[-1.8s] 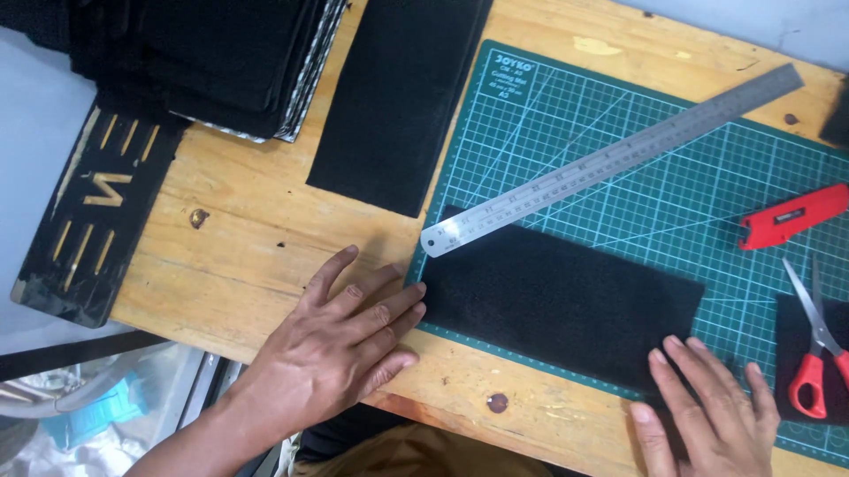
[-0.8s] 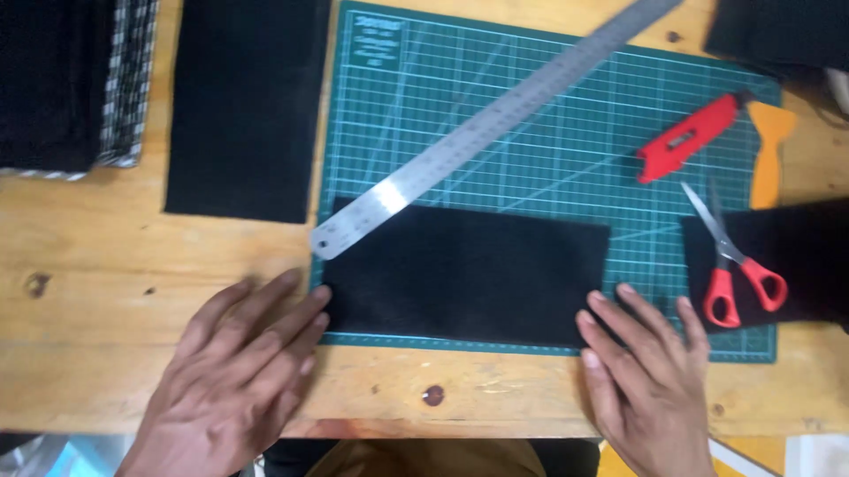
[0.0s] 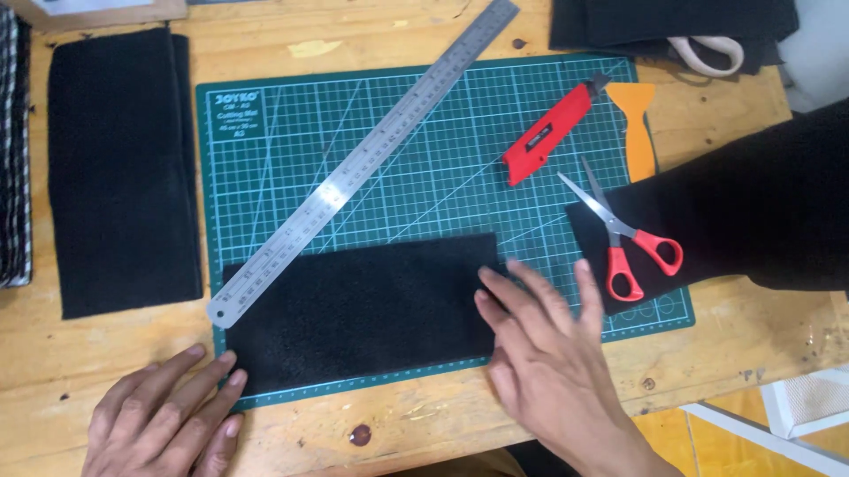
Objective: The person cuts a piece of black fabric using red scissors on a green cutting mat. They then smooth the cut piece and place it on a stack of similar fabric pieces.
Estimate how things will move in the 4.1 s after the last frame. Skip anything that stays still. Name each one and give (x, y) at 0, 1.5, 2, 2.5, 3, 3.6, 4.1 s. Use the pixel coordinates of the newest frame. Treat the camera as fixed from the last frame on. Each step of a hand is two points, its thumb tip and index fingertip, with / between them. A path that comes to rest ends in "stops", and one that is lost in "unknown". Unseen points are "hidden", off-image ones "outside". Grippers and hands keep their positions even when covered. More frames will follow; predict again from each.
short black fabric piece: (362, 315) (362, 315) (365, 320) (372, 318) (391, 294) (348, 378) (289, 278)
steel ruler: (365, 162) (365, 162) (358, 159) (383, 142) (388, 129) (361, 150) (361, 150)
left hand: (240, 414)/(245, 371) (227, 428)/(235, 378) (226, 347)/(213, 309) (276, 276)/(254, 248) (264, 246)/(248, 219) (203, 468)/(308, 321) (257, 288)/(264, 291)
right hand: (494, 353)/(478, 298) (489, 334)/(483, 305) (429, 271)/(426, 220) (414, 301)/(428, 237) (456, 261)/(468, 243) (447, 288)/(421, 276) (468, 227)/(491, 127)

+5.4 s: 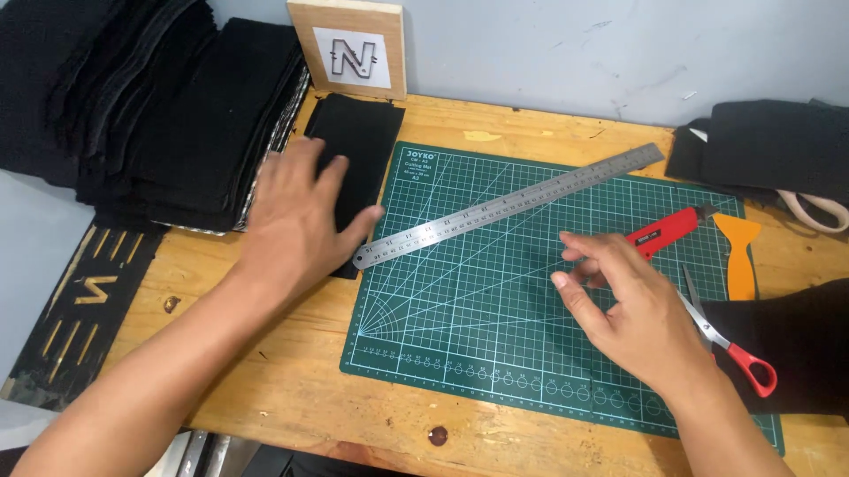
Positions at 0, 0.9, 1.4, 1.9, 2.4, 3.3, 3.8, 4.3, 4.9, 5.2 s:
short black fabric piece: (348, 179) (328, 180) stops
long black fabric strip: (803, 351) (803, 351) (803, 351) (803, 351) (803, 351) (803, 351) (803, 351) (844, 356) (818, 368) (797, 348)
red-handled scissors: (722, 341) (722, 341) (711, 343) (706, 318) (674, 273) (629, 259) stops
left hand: (377, 211)/(341, 158) (521, 325)/(515, 300) (676, 436)/(676, 377) (682, 442)/(680, 388) (617, 436)/(622, 391) (512, 421)/(524, 365) (468, 370)/(492, 345) (465, 340)/(456, 340) (506, 421)/(531, 343) (544, 395)/(583, 361)
right hand: (561, 284)/(562, 240) (677, 279)/(705, 265) (701, 285)/(702, 265) (695, 259)/(708, 240) (704, 234)/(716, 212) unknown

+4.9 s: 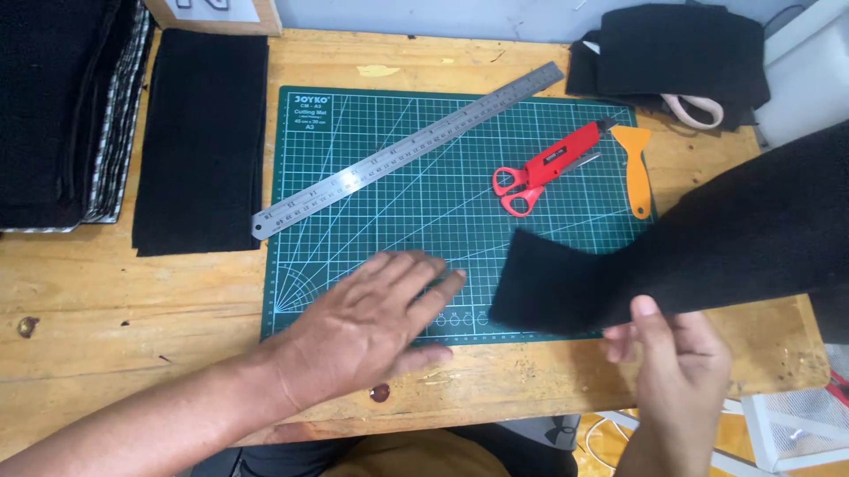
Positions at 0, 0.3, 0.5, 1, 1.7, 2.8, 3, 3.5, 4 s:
long black fabric strip: (703, 249) (721, 238) (694, 243) (598, 258) (536, 264) (560, 287) (585, 292) (584, 293) (577, 294)
left hand: (448, 359)/(461, 279) (478, 326)/(510, 285) (432, 301)/(479, 282) (332, 304)/(375, 280) (332, 316)/(367, 288) (686, 199)/(658, 183) (710, 201)/(676, 207) (710, 197)/(694, 202) (709, 203)/(693, 212)
right hand: (642, 299)/(632, 315) (606, 303)/(601, 301) (659, 308)/(642, 261) (793, 293)/(735, 223) (687, 287)/(655, 268) (732, 245)/(726, 201) (724, 241)/(736, 217) (715, 231)/(741, 222) (723, 227)/(723, 229)

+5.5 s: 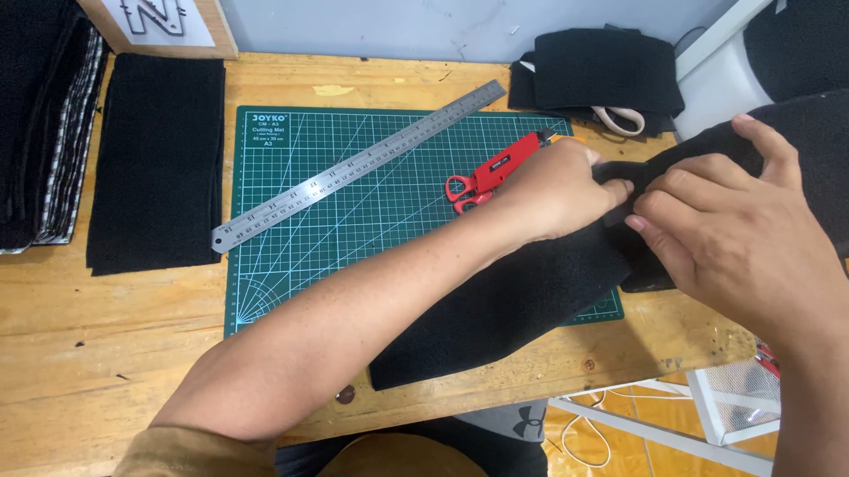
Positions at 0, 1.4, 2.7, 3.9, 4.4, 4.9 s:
long black fabric strip: (511, 291) (482, 269) (422, 273) (392, 289) (399, 287) (403, 281)
black fabric roll: (756, 186) (752, 198) (685, 213) stops
left hand: (630, 189)/(618, 190) (556, 169)/(549, 182) (449, 181)/(446, 181) (229, 366)/(238, 315) (227, 358)/(246, 321) (220, 364)/(244, 325)
right hand: (638, 204)/(658, 220) (660, 213)/(635, 177) (484, 203)/(494, 172) (523, 279)/(528, 261) (507, 294)/(504, 265) (514, 292)/(511, 261)

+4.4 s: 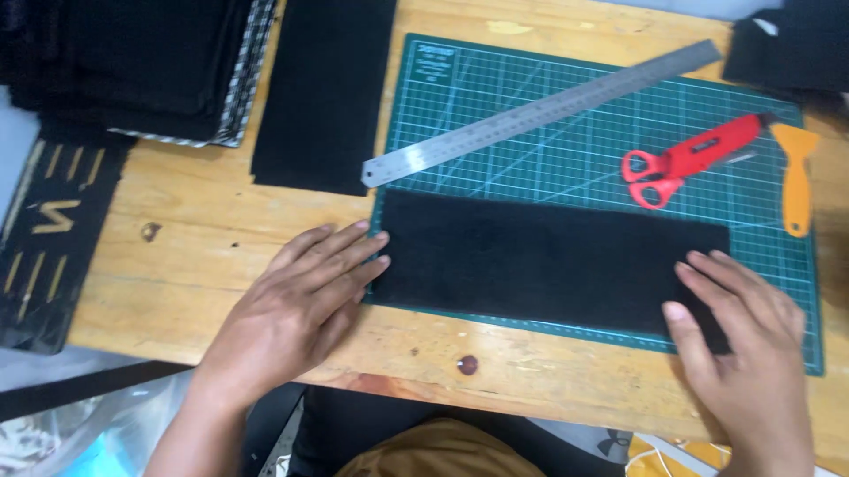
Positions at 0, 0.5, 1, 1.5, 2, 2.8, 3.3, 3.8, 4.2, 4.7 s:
long black fabric strip: (550, 269) (554, 264) (542, 258) (548, 258) (547, 253) (531, 260) stops
left hand: (364, 299)/(389, 266) (355, 303)/(386, 269) (365, 294)/(371, 247) (351, 294)/(374, 251) (364, 302)/(384, 270) (350, 298)/(382, 275) stops
right hand: (673, 310)/(677, 274) (674, 308)/(683, 271) (671, 312)/(681, 272) (675, 315)/(685, 271) (671, 310)/(681, 270) (654, 312)/(669, 272) stops

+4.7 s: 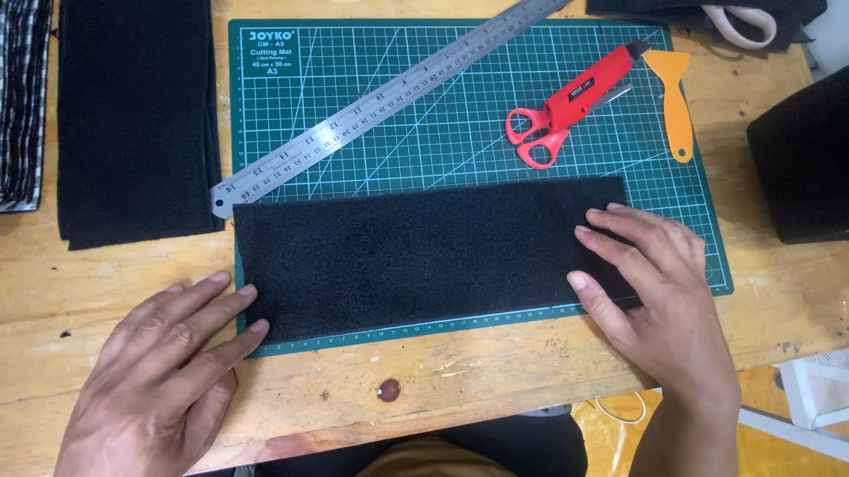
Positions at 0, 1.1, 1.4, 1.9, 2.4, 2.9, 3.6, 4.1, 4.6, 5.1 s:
long black fabric strip: (434, 260) (442, 255) (446, 257) (445, 257) (446, 257) (442, 259) (434, 258) (443, 256) (450, 256) (453, 252)

